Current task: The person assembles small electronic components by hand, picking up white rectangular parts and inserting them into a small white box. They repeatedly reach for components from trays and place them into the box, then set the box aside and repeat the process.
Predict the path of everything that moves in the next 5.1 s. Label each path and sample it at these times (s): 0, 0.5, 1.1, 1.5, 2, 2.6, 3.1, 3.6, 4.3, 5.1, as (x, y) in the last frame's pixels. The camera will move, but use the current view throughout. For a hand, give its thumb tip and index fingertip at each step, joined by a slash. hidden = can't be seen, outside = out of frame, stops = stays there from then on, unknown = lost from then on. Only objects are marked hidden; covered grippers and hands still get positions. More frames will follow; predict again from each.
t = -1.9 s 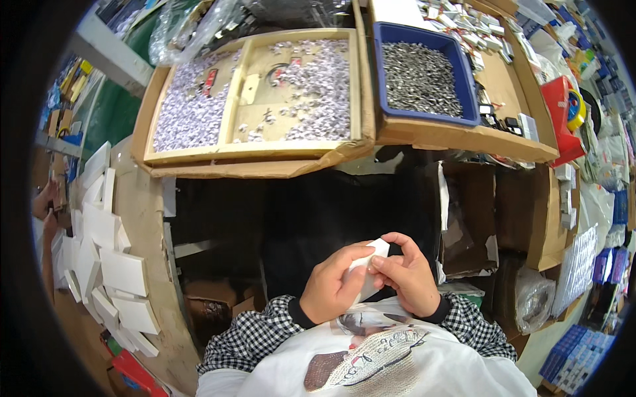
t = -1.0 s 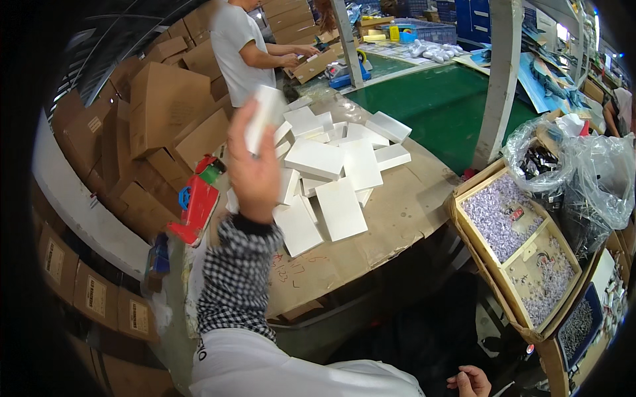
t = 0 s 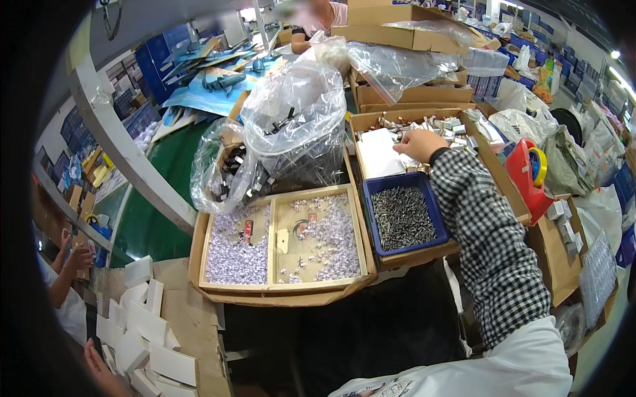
small white cardboard box: (378, 149) (380, 143) (391, 293) (397, 329) (390, 325) (399, 340) (396, 346) (395, 342) (394, 354) (396, 359)
left hand: (99, 351)/(91, 343) (157, 327)/(153, 309) (373, 342)/(370, 257) (401, 355)/(387, 300) (397, 346)/(373, 305) (376, 341)/(359, 317) (396, 356)/(372, 319) (390, 355)/(371, 321) (381, 358)/(377, 342) (388, 354)/(388, 339)
right hand: (395, 149)/(405, 145) (390, 147)/(405, 147) (415, 273)/(410, 281) (419, 331)/(405, 310) (413, 321)/(408, 304) (415, 331)/(409, 307) (416, 354)/(401, 325) (414, 336)/(414, 304) (407, 347)/(406, 334) (411, 349)/(403, 340)

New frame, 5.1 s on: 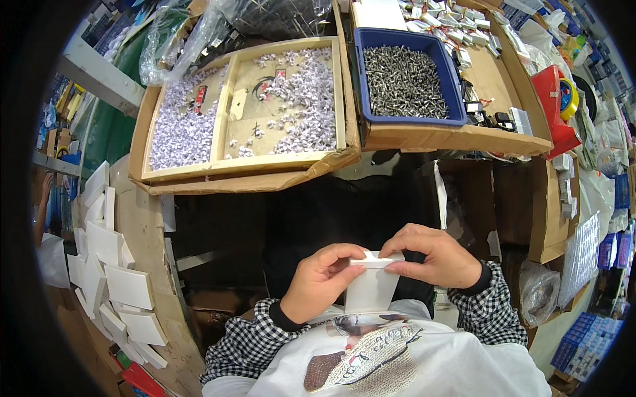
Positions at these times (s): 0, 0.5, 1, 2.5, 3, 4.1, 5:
small white cardboard box: (372, 281) (380, 258) (384, 262) (354, 273) (358, 272) stops
left hand: (363, 272)/(365, 251) (398, 281)/(365, 219) (398, 282)/(366, 221) (342, 265)/(342, 241) (337, 260)/(343, 242) (349, 256)/(347, 241) (348, 260)/(345, 241)
right hand: (392, 270)/(384, 255) (386, 241)/(382, 227) (393, 243)/(386, 230) (376, 261)/(371, 245) (376, 257)/(372, 238) (572, 123)/(564, 123) (576, 148)/(568, 144)

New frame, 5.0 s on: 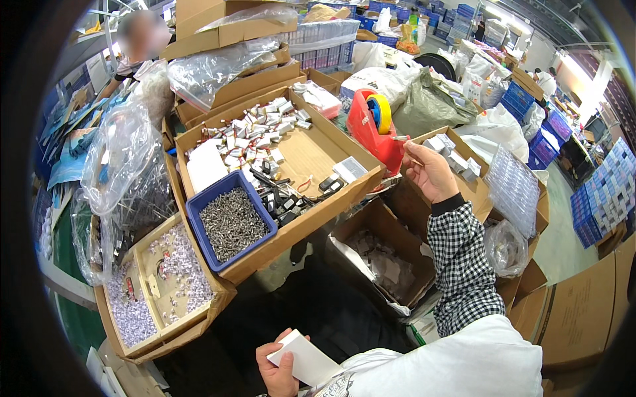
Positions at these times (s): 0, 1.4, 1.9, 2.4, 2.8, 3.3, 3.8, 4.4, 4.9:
small white cardboard box: (306, 360) (289, 356) (288, 353) (290, 357) (298, 340) (311, 347) (315, 341) (316, 339) (307, 334)
piece of clear tape: (399, 140) (288, 345) (286, 348) hidden hidden hidden hidden hidden hidden
small flat grey packet: hidden hidden hidden hidden (348, 170) (348, 170) (354, 173) (363, 157) (306, 138)
left hand: (290, 355)/(279, 344) (295, 354)/(276, 342) (298, 359)/(272, 338) (288, 359)/(269, 348) (282, 340)/(253, 322) (328, 367)/(309, 325) (330, 363)/(314, 323) (329, 359)/(315, 321) (316, 355)/(304, 316)
right hand: (411, 143)/(404, 145) (293, 337)/(285, 323) (287, 343)/(283, 328) (297, 360)/(294, 334) (300, 332)/(293, 316) (336, 227)/(330, 227) (353, 165)/(346, 162) (361, 148)/(360, 140) (299, 134)/(293, 128)

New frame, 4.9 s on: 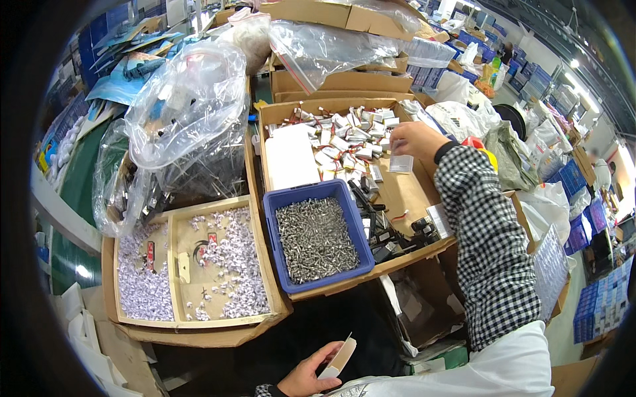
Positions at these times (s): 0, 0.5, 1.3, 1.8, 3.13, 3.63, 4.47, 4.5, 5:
small white cardboard box: (339, 359) (338, 350) (336, 345) (322, 360) (325, 374) (329, 367) (313, 371) stops
small flat grey packet: (400, 162) (391, 172) (377, 182) (353, 303) (334, 356) (330, 354) hidden hidden hidden
small silver battery with wires: hidden hidden (365, 154) (368, 265) hidden hidden hidden hidden hidden
small black component: hidden hidden hidden hidden (410, 246) (410, 246) (416, 219) (415, 218) (403, 200)
left hand: (344, 383)/(339, 340) (333, 379)/(334, 339) (333, 381)/(331, 337) (290, 366)/(341, 340) (310, 374)/(343, 356) (302, 375)/(343, 347) (294, 387)/(329, 349) stops
right hand: (396, 155)/(391, 146) (387, 157)/(384, 148) (378, 167)/(363, 150) (364, 287)/(347, 259) (333, 365)/(315, 356) (347, 349)/(338, 340) (418, 221)/(416, 210) (415, 222)/(414, 211) (391, 204)/(397, 200)

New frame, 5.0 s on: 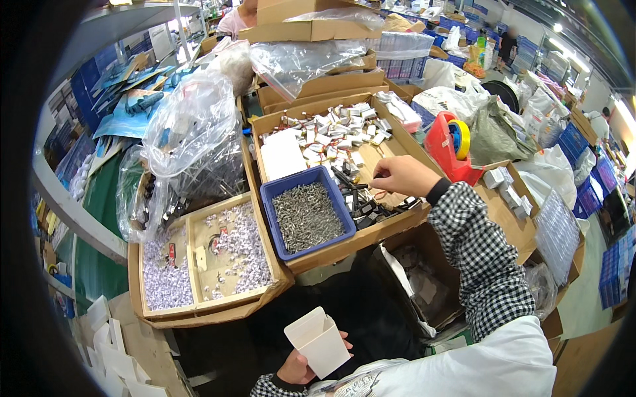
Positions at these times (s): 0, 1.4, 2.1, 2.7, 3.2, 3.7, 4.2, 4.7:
small white cardboard box: (318, 343) (317, 346) (307, 340) (302, 336) (293, 338) (292, 338) (296, 338) (280, 303)
small black component: (382, 177) (293, 336) hidden hidden hidden hidden hidden hidden
left hand: (299, 354)/(333, 326) (288, 355)/(335, 318) (273, 352)/(321, 318) (268, 347)/(317, 312) (261, 350)/(309, 314) (260, 349)/(305, 315) (265, 351)/(310, 320) (265, 328)/(295, 307)
right hand: (374, 183)/(380, 180) (308, 337)/(302, 324) (305, 221)/(302, 216) (295, 278)/(297, 268) (238, 254)/(239, 249) (226, 247)/(224, 240) (185, 252)/(186, 248) (188, 245)/(186, 244)

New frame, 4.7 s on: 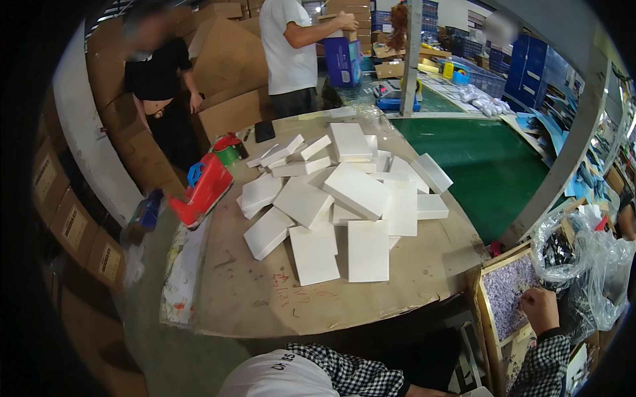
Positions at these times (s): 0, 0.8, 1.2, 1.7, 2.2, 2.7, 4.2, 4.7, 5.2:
small white cardboard box: (477, 392) outside outside outside outside outside outside outside outside
left hand: (458, 384)/outside outside outside outside outside outside outside outside outside
right hand: (527, 302)/(527, 300) outside outside outside outside outside outside outside outside

